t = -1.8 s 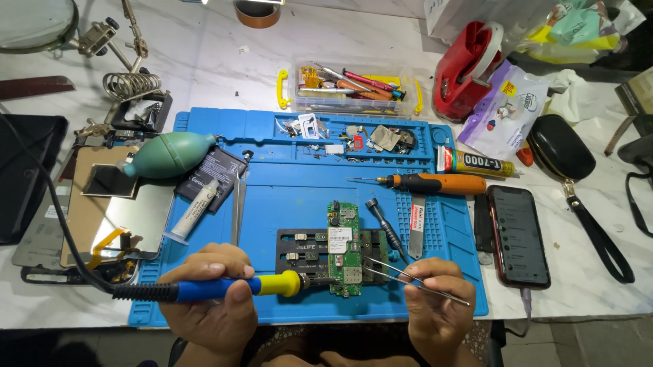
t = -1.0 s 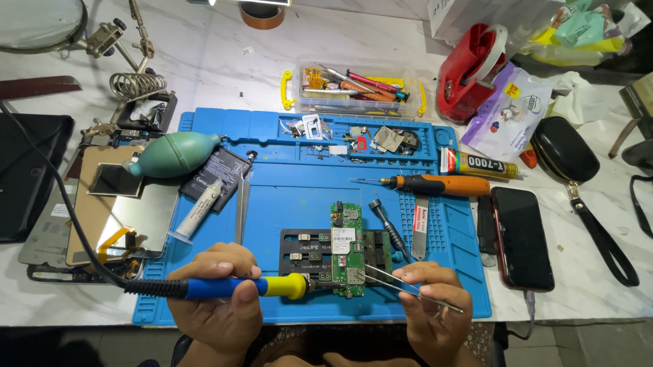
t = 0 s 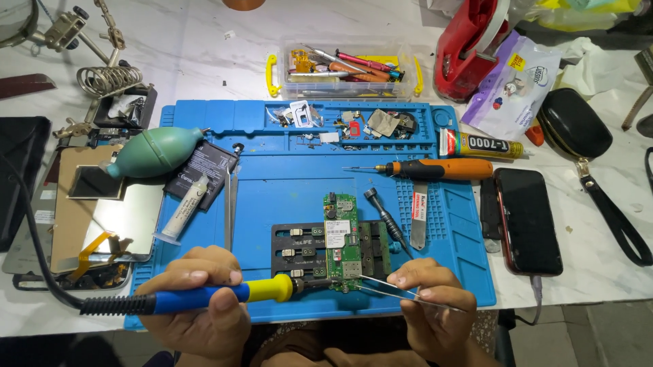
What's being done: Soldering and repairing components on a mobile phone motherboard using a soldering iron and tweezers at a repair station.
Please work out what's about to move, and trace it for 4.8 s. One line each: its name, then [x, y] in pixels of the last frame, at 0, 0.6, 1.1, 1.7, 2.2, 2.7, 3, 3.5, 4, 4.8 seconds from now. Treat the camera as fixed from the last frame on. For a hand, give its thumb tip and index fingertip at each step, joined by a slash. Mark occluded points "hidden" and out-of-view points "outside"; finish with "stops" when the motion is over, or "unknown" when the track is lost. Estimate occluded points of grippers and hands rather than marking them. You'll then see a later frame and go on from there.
metal tweezers: [410, 296] [407, 301] [410, 301] [410, 303] [408, 305] [404, 306] stops
right hand: [406, 300]/[424, 295] [411, 307]/[421, 297] [410, 308]/[423, 301] [412, 310]/[423, 302] [409, 310]/[420, 302] [405, 311]/[418, 305] [404, 312]/[415, 304] [404, 312]/[416, 306] [401, 309]/[415, 300] [400, 307]/[414, 297]

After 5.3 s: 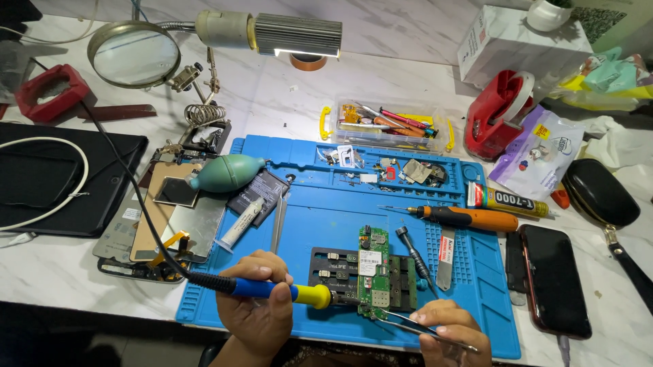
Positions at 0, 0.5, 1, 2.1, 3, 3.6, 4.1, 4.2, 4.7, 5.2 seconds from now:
blue and yellow soldering iron: [270, 291] [270, 291] [274, 290] [295, 279] [296, 276] [295, 279] [290, 283] stops
left hand: [282, 285]/[267, 274] [282, 285]/[268, 275] [285, 284]/[270, 274] [307, 278]/[291, 263] [314, 273]/[302, 263] [312, 276]/[299, 264] [307, 279]/[294, 267] [306, 278]/[294, 267] [306, 279]/[292, 270] [304, 280]/[290, 271]

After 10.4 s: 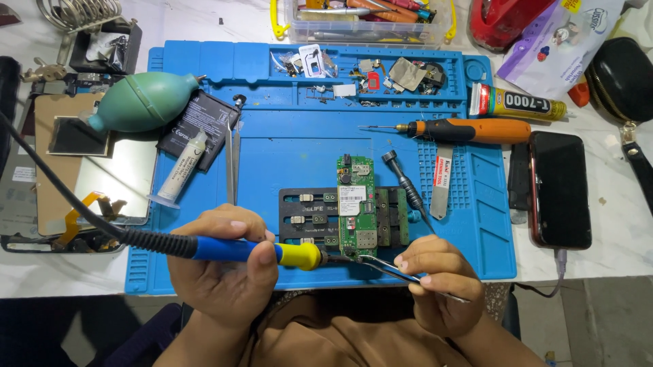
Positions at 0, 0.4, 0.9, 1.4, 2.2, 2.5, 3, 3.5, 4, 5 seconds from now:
metal tweezers: [414, 279] [414, 279] [414, 279] [414, 279] [410, 280] [410, 279] [411, 280] [414, 265] stops
left hand: [266, 245]/[236, 231] [269, 245]/[239, 230] [268, 246]/[237, 232] [270, 246]/[239, 232] [269, 247]/[241, 230] [272, 243]/[249, 231] [271, 249]/[250, 235] [266, 251]/[243, 238] [265, 250]/[241, 237] [270, 245]/[243, 228]
right hand: [414, 285]/[425, 285] [415, 286]/[425, 286] [415, 284]/[426, 284] [414, 285]/[425, 285] [414, 287]/[422, 285] [416, 287]/[422, 284] [415, 286]/[422, 283] [420, 267]/[426, 262] [420, 265]/[427, 261] [420, 271]/[430, 265]

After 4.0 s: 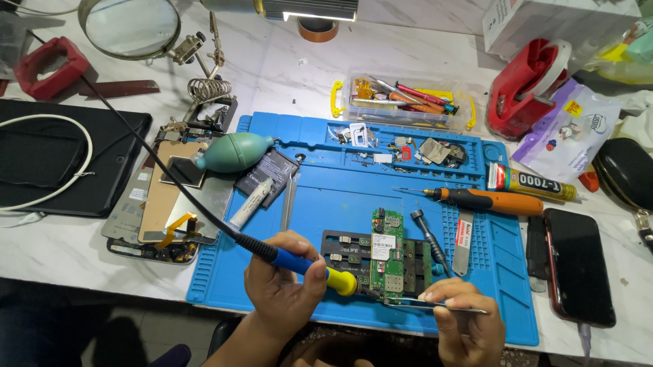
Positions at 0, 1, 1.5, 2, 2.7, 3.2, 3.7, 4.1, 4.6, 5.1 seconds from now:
blue and yellow soldering iron: [303, 266] [307, 262] [308, 263] [309, 262] [307, 263] [307, 274] [292, 270] [289, 272] [283, 282] [284, 283]
metal tweezers: [435, 306] [437, 304] [437, 304] [436, 304] [437, 305] [445, 325] [475, 251] [459, 258] stops
left hand: [321, 263]/[304, 251] [324, 260]/[305, 245] [328, 264]/[307, 247] [327, 262]/[307, 246] [326, 263]/[306, 247] [325, 275]/[314, 261] [313, 268]/[300, 253] [305, 264]/[285, 251] [298, 270]/[279, 262] [300, 272]/[284, 256]
right hand: [441, 305]/[447, 302] [441, 307]/[449, 302] [440, 307]/[449, 302] [439, 307]/[449, 302] [442, 307]/[450, 304] [441, 306]/[454, 293] [477, 253]/[484, 259] [522, 262]/[523, 260] [548, 223]/[545, 191] [563, 207]/[557, 182]

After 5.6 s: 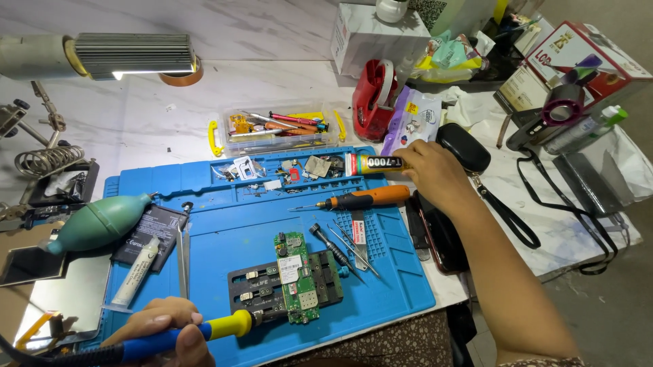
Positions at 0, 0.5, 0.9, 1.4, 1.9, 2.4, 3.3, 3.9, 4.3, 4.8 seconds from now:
blue and yellow soldering iron: [179, 338] [178, 336] [183, 340] [188, 337] [176, 340] [177, 339] [185, 360] hidden hidden hidden
T-7000 glue tube: [381, 163] [368, 165] [358, 171] stops
small translucent dropper bottle: hidden hidden [409, 67] [410, 63] [248, 145] outside [187, 238] stops
orange and black rotary tool: [366, 198] [366, 198] [366, 198] [366, 198] [366, 198] [366, 198] [387, 196] [401, 194] [432, 171] outside
left hand: [196, 326]/[170, 309] [196, 324]/[174, 309] [196, 333]/[173, 312] [204, 332]/[175, 315] [193, 321]/[171, 314] [194, 329]/[177, 325] [127, 275]/[40, 324] [128, 270]/[92, 288] [162, 337]/[264, 281] [153, 286]/[94, 333]
right hand: [406, 174]/[397, 153] [400, 174]/[384, 156] [421, 90]/[415, 78] [422, 59]/[415, 49] [276, 126]/[257, 117] outside/[19, 343] [311, 212]/[297, 210] [411, 199]/[407, 194] [445, 199]/[455, 148] outside/[351, 303]

